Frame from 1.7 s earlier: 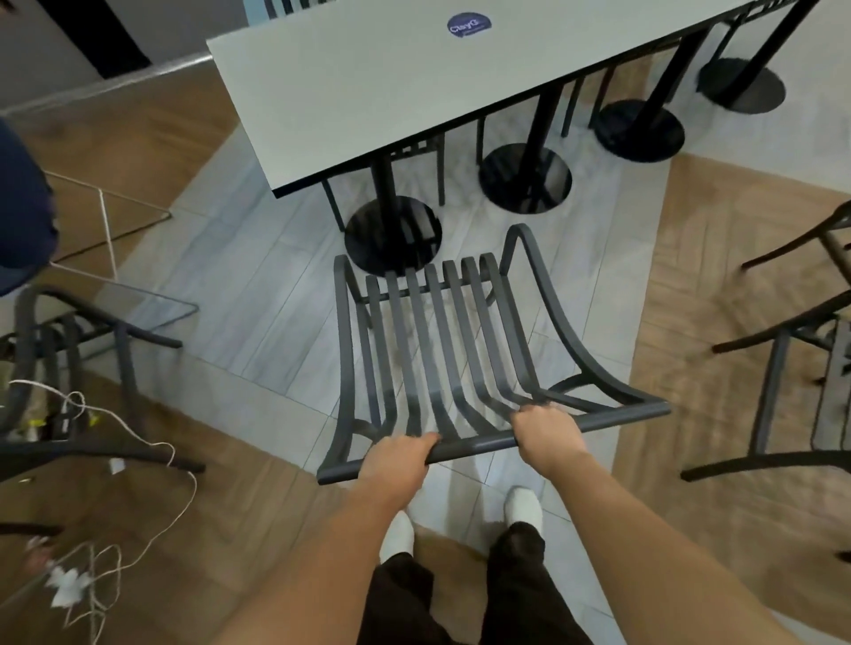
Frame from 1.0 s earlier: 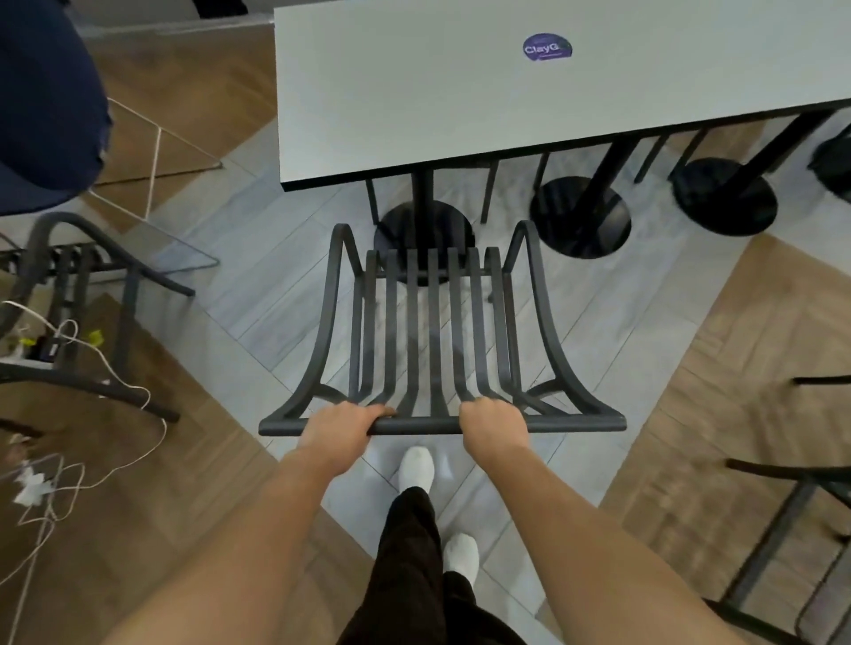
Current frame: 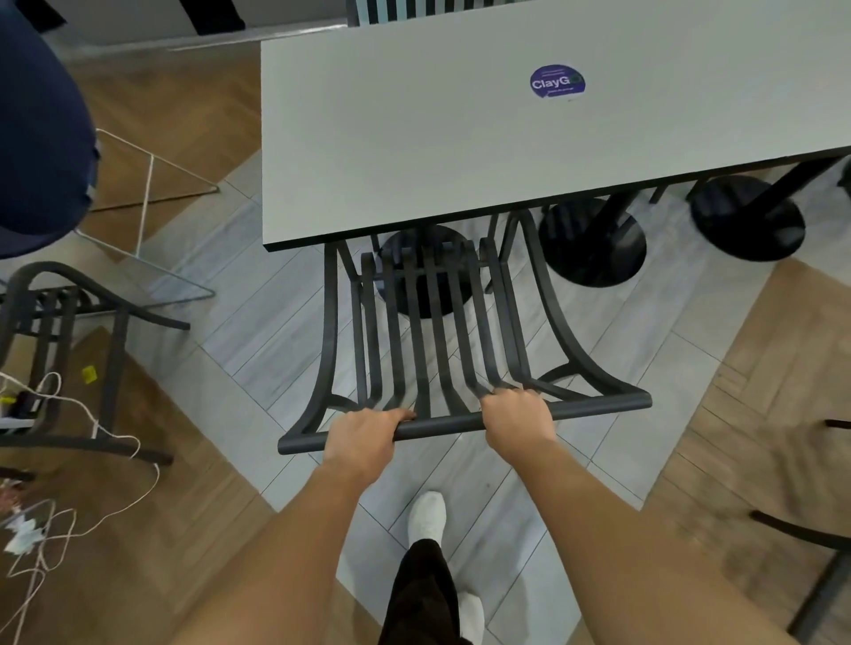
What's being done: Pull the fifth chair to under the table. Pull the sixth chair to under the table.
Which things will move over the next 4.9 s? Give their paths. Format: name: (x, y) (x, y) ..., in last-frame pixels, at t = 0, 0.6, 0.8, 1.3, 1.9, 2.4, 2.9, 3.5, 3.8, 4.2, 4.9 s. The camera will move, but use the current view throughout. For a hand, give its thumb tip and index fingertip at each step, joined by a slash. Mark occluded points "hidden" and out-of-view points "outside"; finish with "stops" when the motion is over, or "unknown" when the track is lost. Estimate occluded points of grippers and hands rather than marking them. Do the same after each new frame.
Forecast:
dark gray slatted armchair: (439, 339) (437, 343) (434, 339) (420, 340) stops
dark gray slatted armchair: (822, 579) (822, 579) (822, 579) (822, 579) (822, 579) (822, 579) (822, 579) outside outside outside outside
left hand: (383, 423)/(409, 398) (386, 427)/(411, 403) (402, 451)/(413, 409) (653, 519)/(655, 464) outside outside outside outside outside outside outside
right hand: (498, 416)/(493, 409) (494, 418)/(490, 408) (494, 432)/(488, 409) (710, 554)/(707, 518) outside outside outside outside outside outside outside

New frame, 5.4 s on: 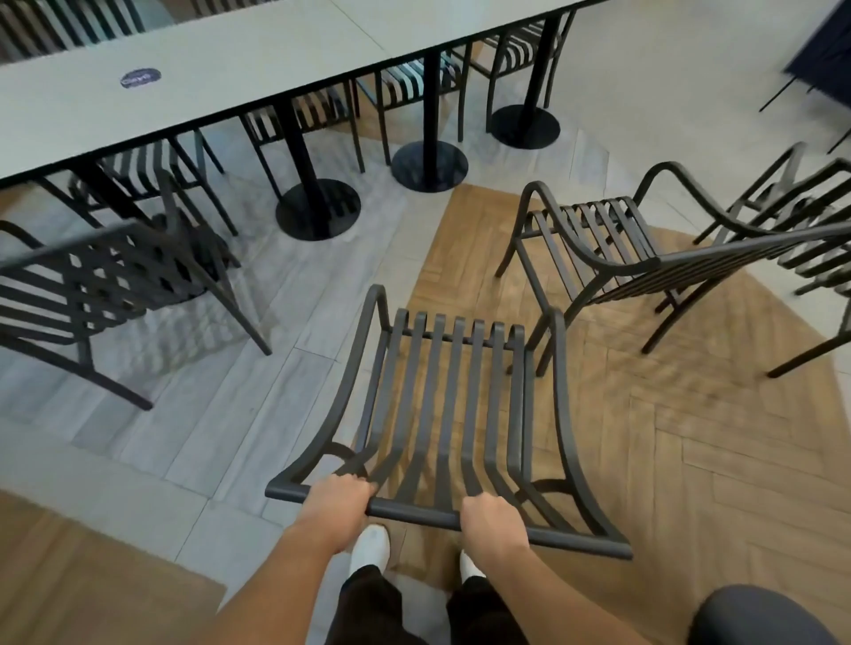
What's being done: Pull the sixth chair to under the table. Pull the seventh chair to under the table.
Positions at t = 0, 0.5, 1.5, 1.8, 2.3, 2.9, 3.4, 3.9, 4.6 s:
dark gray slatted armchair: (449, 423) (413, 393) (377, 285) (358, 255) (338, 203) (315, 174) (310, 170) (303, 151) (437, 157)
left hand: (358, 495)/(376, 483) (354, 481)/(366, 468) (345, 334)/(355, 334) (324, 295)/(336, 294) (302, 232)/(315, 232) (282, 201)/(291, 201) (286, 198)/(292, 199) (308, 166)/(301, 171) (476, 176)/(468, 179)
right hand: (477, 520)/(471, 518) (469, 461)/(463, 460) (434, 287)/(431, 294) (409, 253)/(408, 261) (380, 195)/(377, 203) (354, 172)/(353, 178) (352, 170)/(349, 176) (343, 164)/(338, 156) (538, 188)/(537, 194)

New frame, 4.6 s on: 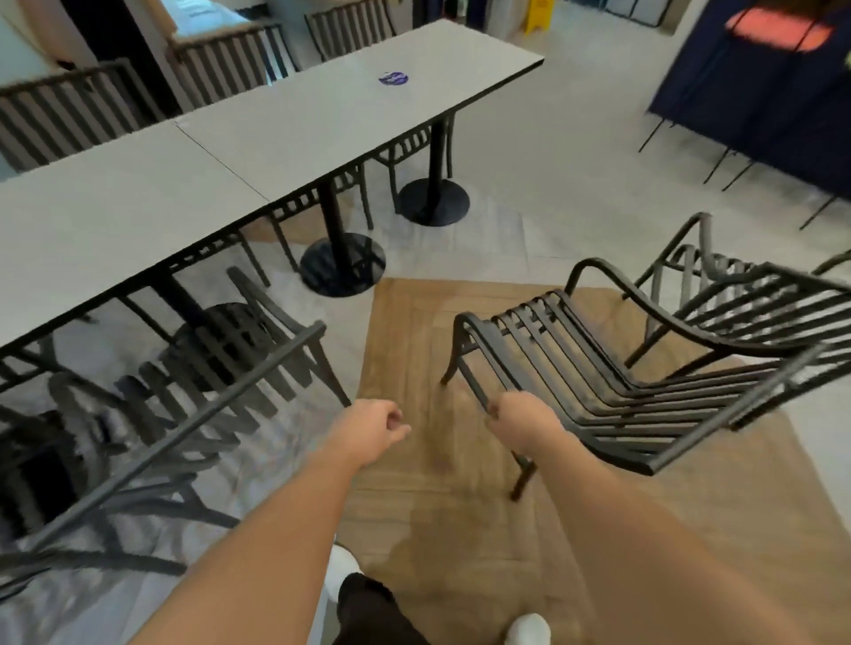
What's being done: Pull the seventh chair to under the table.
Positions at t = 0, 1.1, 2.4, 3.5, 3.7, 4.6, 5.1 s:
dark gray slatted armchair: (605, 379) (605, 379) (595, 374) (557, 369) (536, 362) (444, 309) (412, 284)
left hand: (409, 427)/(398, 421) (712, 415)/(692, 414) (697, 437)/(689, 416) (693, 410)/(675, 389) (667, 393)/(649, 375) (507, 307)/(503, 294) (449, 265)/(449, 258)
right hand: (491, 419)/(490, 420) (803, 426)/(791, 416) (759, 394)/(742, 386) (721, 348)/(699, 345) (691, 338)/(671, 334) (549, 264)/(540, 266) (495, 229)/(487, 230)

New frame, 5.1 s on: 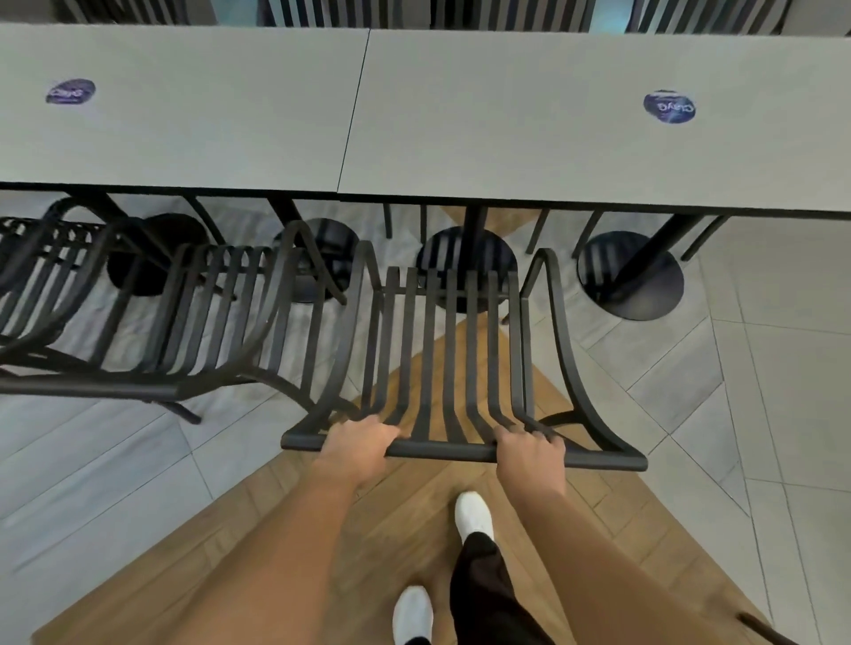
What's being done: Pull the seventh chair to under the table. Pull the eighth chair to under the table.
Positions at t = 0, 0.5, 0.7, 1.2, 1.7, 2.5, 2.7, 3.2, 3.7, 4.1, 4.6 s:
dark gray slatted armchair: (452, 366) (451, 343) (450, 337) (430, 328) stops
dark gray slatted armchair: (769, 629) (769, 629) (769, 629) (769, 629) (769, 629) outside outside outside outside outside outside
left hand: (384, 446)/(407, 429) (388, 405)/(414, 384) (405, 414)/(411, 379) (450, 465)/(457, 432) outside outside outside outside outside outside outside
right hand: (505, 454)/(499, 441) (504, 413)/(500, 400) (497, 418)/(494, 398) (537, 492)/(537, 451) outside outside outside outside outside outside outside

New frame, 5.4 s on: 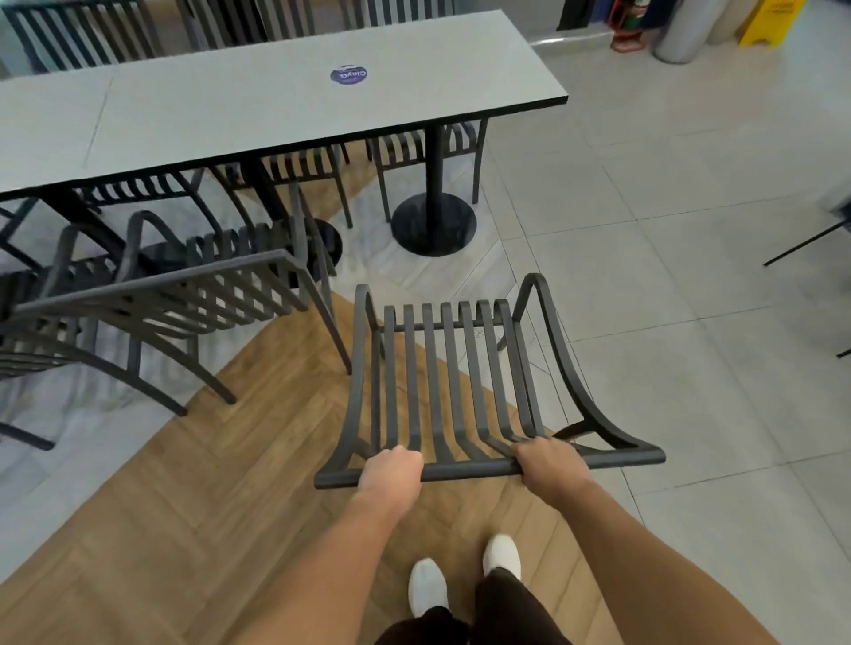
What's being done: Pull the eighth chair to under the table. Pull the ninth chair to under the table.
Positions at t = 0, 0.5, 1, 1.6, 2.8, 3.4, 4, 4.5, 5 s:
dark gray slatted armchair: (455, 392) (462, 272) (456, 197) (443, 162) (495, 131) (405, 260) stops
left hand: (404, 470)/(408, 469) (418, 345)/(424, 347) (425, 266)/(429, 269) (419, 228)/(422, 230) (545, 172)/(530, 184) (675, 124)/(657, 138) (651, 49)/(640, 66) (619, 26)/(609, 42) outside
right hand: (525, 461)/(519, 459) (522, 333)/(517, 335) (513, 252)/(510, 257) (497, 214)/(489, 211) (577, 161)/(581, 176) (705, 135)/(707, 148) (689, 37)/(691, 50) (661, 19)/(661, 31) outside

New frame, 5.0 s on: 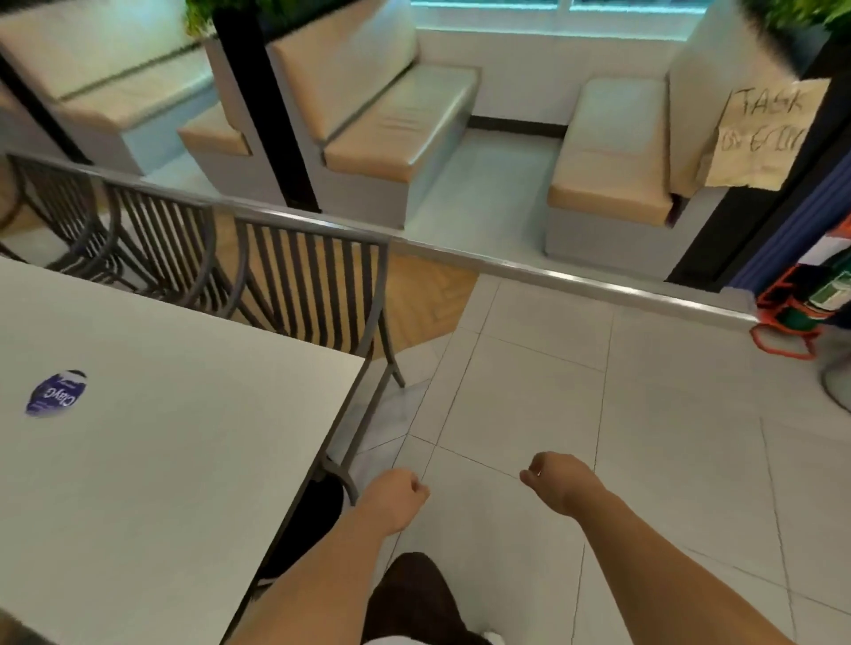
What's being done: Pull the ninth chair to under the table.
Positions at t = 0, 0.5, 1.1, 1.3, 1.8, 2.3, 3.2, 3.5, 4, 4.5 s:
left hand: (425, 489)/(419, 503) (414, 340)/(412, 352) (405, 248)/(407, 257) (410, 224)/(411, 237) (392, 202)/(395, 214) (332, 197)/(338, 204) (313, 191)/(318, 198) (313, 202)/(321, 207) (337, 216)/(337, 230) (351, 242)/(345, 250)
right hand: (526, 472)/(537, 479) (484, 314)/(493, 321) (456, 234)/(463, 240) (452, 211)/(459, 218) (414, 186)/(420, 192) (339, 171)/(344, 177) (287, 175)/(290, 173) (284, 186)/(287, 189) (300, 210)/(287, 221) (290, 224)/(288, 236)

